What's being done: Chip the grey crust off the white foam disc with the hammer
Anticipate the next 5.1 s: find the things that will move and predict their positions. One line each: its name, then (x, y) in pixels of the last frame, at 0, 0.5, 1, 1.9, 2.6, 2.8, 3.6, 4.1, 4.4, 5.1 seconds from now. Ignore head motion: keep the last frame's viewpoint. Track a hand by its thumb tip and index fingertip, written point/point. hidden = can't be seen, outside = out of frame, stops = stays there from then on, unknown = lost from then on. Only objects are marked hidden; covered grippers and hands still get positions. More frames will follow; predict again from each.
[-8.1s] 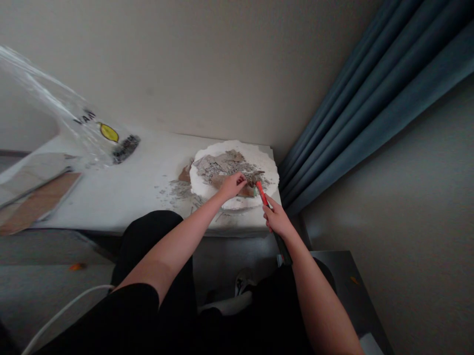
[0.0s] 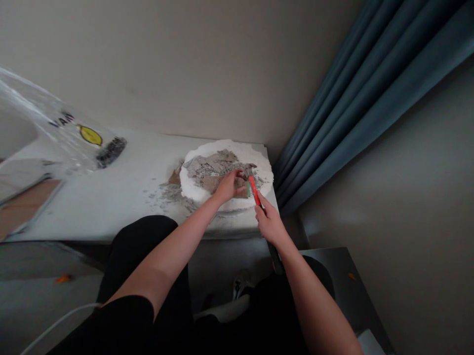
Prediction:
left hand: (244, 187)/(242, 172) (228, 177)/(229, 176) (183, 187)/(181, 185) (176, 189)/(175, 185) (237, 181)/(236, 182) (244, 184)/(244, 183) (245, 185)/(245, 186) (245, 186)/(244, 187) (243, 184)/(243, 184) (231, 177)/(233, 174)

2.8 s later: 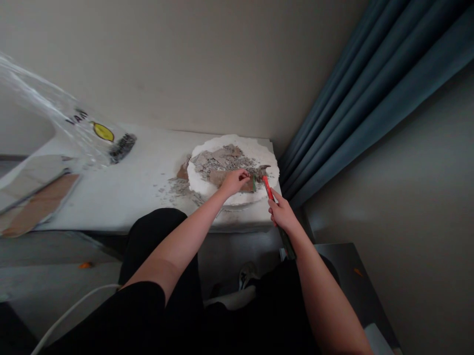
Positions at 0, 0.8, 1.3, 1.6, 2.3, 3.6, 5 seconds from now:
left hand: (249, 179)/(249, 179) (251, 180)/(251, 181) (250, 181)/(249, 182) (248, 179)/(248, 179) (237, 172)/(239, 170) (202, 214)/(204, 215) (248, 178)/(247, 177)

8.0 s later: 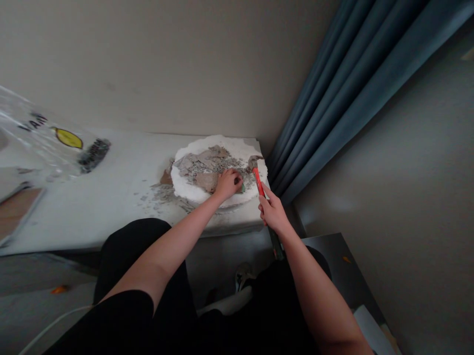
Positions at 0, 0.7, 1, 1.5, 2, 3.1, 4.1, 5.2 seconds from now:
claw hammer with red and black handle: (261, 192) (257, 197) (255, 198) (266, 182) (252, 176) (241, 168) stops
left hand: (242, 181)/(241, 181) (234, 181)/(239, 176) (233, 180)/(236, 173) (220, 184)/(221, 182) (228, 242)/(230, 239) (236, 254)/(240, 244) (230, 270)/(237, 264) (230, 273)/(235, 263)

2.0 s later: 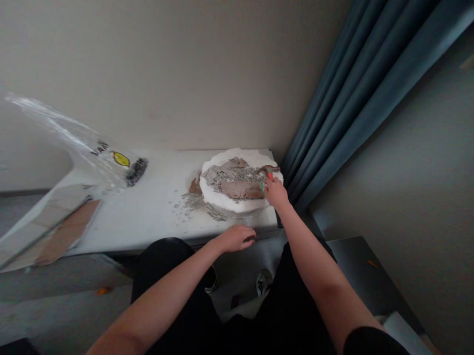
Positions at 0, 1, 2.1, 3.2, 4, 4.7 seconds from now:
claw hammer with red and black handle: (273, 180) (262, 174) stops
left hand: (252, 243)/(254, 240) (259, 256)/(262, 246) (253, 273)/(259, 267) stops
right hand: (266, 189)/(265, 183) (257, 196)/(260, 191) (263, 190)/(261, 191) (260, 191)/(260, 193) stops

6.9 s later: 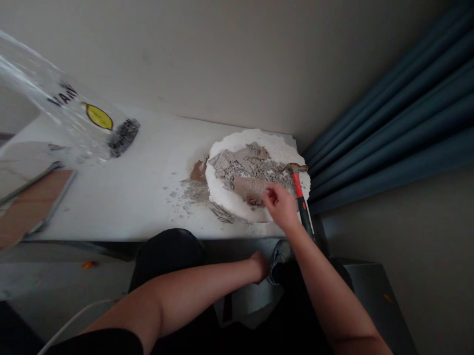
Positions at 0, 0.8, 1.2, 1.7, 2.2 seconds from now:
right hand: (265, 195)/(263, 194) (279, 195)/(278, 196) stops

